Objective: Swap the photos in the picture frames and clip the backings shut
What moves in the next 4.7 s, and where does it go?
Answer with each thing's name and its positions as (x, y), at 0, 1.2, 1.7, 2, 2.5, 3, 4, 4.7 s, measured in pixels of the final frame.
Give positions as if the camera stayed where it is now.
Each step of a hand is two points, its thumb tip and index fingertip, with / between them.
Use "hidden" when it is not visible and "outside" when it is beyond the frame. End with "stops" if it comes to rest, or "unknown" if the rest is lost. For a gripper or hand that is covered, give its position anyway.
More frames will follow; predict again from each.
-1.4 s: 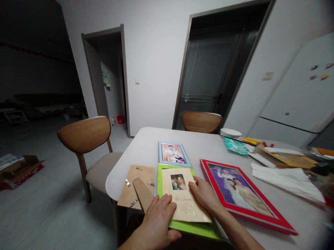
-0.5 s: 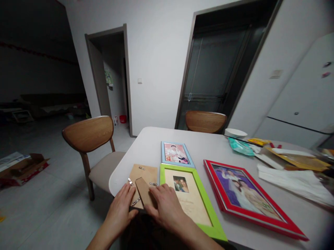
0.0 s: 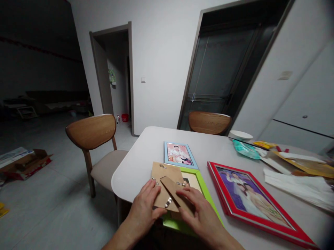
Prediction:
green picture frame: (192, 198) (188, 195) (189, 197) (187, 197) (186, 197) (187, 197) (189, 201) (228, 183)
brown backing board with stand: (167, 186) (187, 194) (187, 196) (185, 196) (185, 191) (184, 197) (185, 199) (222, 180)
left hand: (162, 209)/(162, 188) (183, 238)/(178, 217) (185, 239)/(178, 218) (183, 240)/(177, 217) (181, 239)/(177, 218) (180, 240)/(176, 218) (182, 246)/(180, 212) (252, 215)/(240, 205)
right hand: (183, 208)/(176, 193) (196, 232)/(185, 220) (201, 197)/(198, 197) (196, 197)/(192, 191) (174, 197)/(169, 194) (177, 174)/(177, 176) (181, 171)/(182, 173) (217, 190)/(204, 181)

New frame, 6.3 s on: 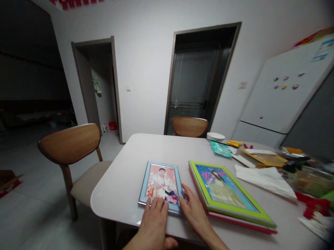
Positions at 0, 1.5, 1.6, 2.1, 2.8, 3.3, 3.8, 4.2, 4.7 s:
light blue picture frame: (162, 184) (166, 193) (166, 193) (167, 194) (168, 197) (168, 197) (167, 196) (168, 197) (168, 194)
brown backing board with stand: hidden (165, 190) (165, 190) (167, 190) (167, 196) (167, 196) (164, 193) (146, 186) (128, 190)
left hand: (174, 240)/(168, 204) (159, 228)/(160, 215) (158, 228)/(159, 215) (157, 228)/(158, 208) (159, 232)/(158, 209) (160, 231)/(159, 210) (157, 217)/(156, 201) (132, 186)/(132, 178) (117, 193)/(116, 181)
right hand: (180, 196)/(180, 183) (165, 210)/(162, 211) (164, 208)/(160, 208) (154, 189)/(154, 189) (164, 179)/(163, 174) (179, 185)/(175, 188) (173, 198)/(169, 189) (168, 188)/(166, 180) (184, 192)/(184, 177)

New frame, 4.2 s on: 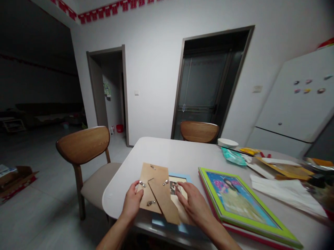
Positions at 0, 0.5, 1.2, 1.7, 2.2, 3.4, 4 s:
light blue picture frame: (178, 202) (178, 199) (180, 198) (177, 207) stops
brown backing board with stand: (156, 189) (137, 192) (133, 191) stops
cream printed insert sheet: (178, 196) (178, 196) (161, 179) (147, 187) (154, 215) (173, 191) (179, 199)
pink portrait photo: hidden hidden (162, 177) (159, 197) (162, 194) (152, 186) hidden
left hand: (142, 189)/(142, 181) (127, 194)/(126, 182) (159, 195)/(160, 177) (146, 210)/(143, 194) (147, 221)/(155, 197) (156, 192)/(153, 184) (168, 227)/(165, 203)
right hand: (178, 193)/(175, 185) (194, 198)/(194, 183) (195, 195)/(193, 181) (191, 206)/(188, 195) (171, 197)/(172, 183) (181, 192)/(179, 181) (191, 195)/(184, 185)

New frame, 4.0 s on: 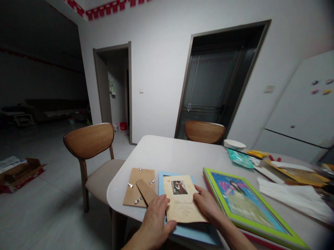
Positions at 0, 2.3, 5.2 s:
brown backing board with stand: (140, 187) (140, 187) (177, 200)
left hand: (172, 224)/(169, 200) (162, 214)/(166, 218) (162, 221)/(161, 234)
right hand: (196, 194)/(188, 184) (191, 200)/(192, 189) (193, 218)/(190, 206)

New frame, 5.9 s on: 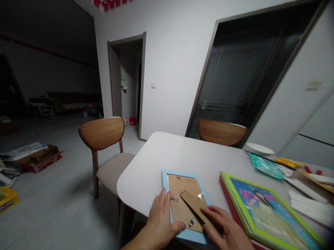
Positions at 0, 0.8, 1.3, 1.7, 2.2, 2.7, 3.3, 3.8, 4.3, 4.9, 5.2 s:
light blue picture frame: (186, 202) (194, 205) (190, 202) (191, 204) (191, 206) (190, 205) (190, 206) (191, 209) (193, 194) (281, 201) (285, 211)
brown backing board with stand: (188, 201) (197, 206) (192, 201) (192, 202) (191, 205) (189, 201) (189, 200) (189, 208) (197, 193) hidden hidden
pink portrait photo: hidden hidden hidden hidden hidden hidden hidden hidden hidden (282, 199) (286, 210)
left hand: (182, 228)/(169, 193) (182, 227)/(175, 193) (182, 231)/(185, 226) (182, 239)/(180, 225) (182, 239)/(181, 220) (182, 242)/(181, 222) (183, 243)/(180, 223) (181, 248)/(179, 224) (186, 227)/(189, 217) (258, 216)/(237, 190) (262, 226)/(244, 197)
right hand: (206, 223)/(201, 209) (209, 229)/(203, 216) (200, 231)/(190, 220) (196, 242)/(186, 224) (204, 204)/(201, 203) (190, 202)/(184, 196) (175, 199)/(174, 206) (184, 178)/(185, 182) (217, 183)/(213, 179) (299, 202)/(285, 196) (316, 220)/(303, 219)

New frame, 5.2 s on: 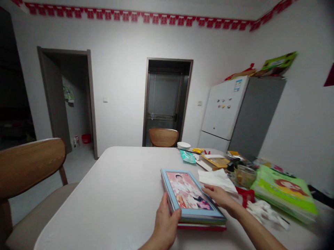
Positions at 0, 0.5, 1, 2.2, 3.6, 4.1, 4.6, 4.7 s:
green picture frame: (199, 222) (158, 199) (139, 176) stops
light blue picture frame: (188, 192) (157, 179) (141, 173) (141, 173) hidden hidden hidden (144, 237)
red picture frame: (200, 227) (160, 206) (138, 197) stops
pink portrait photo: (188, 191) (157, 179) (141, 172) (141, 172) hidden hidden hidden hidden
left hand: (178, 212)/(170, 192) (144, 204)/(140, 183) (120, 186)/(117, 176) (127, 160)/(134, 179) (136, 206)/(141, 192) (135, 190)/(139, 183) outside/(151, 232) (142, 249)/(151, 233)
right hand: (202, 190)/(199, 192) (170, 186)/(167, 185) (156, 170)/(158, 164) (148, 161)/(148, 180) unknown

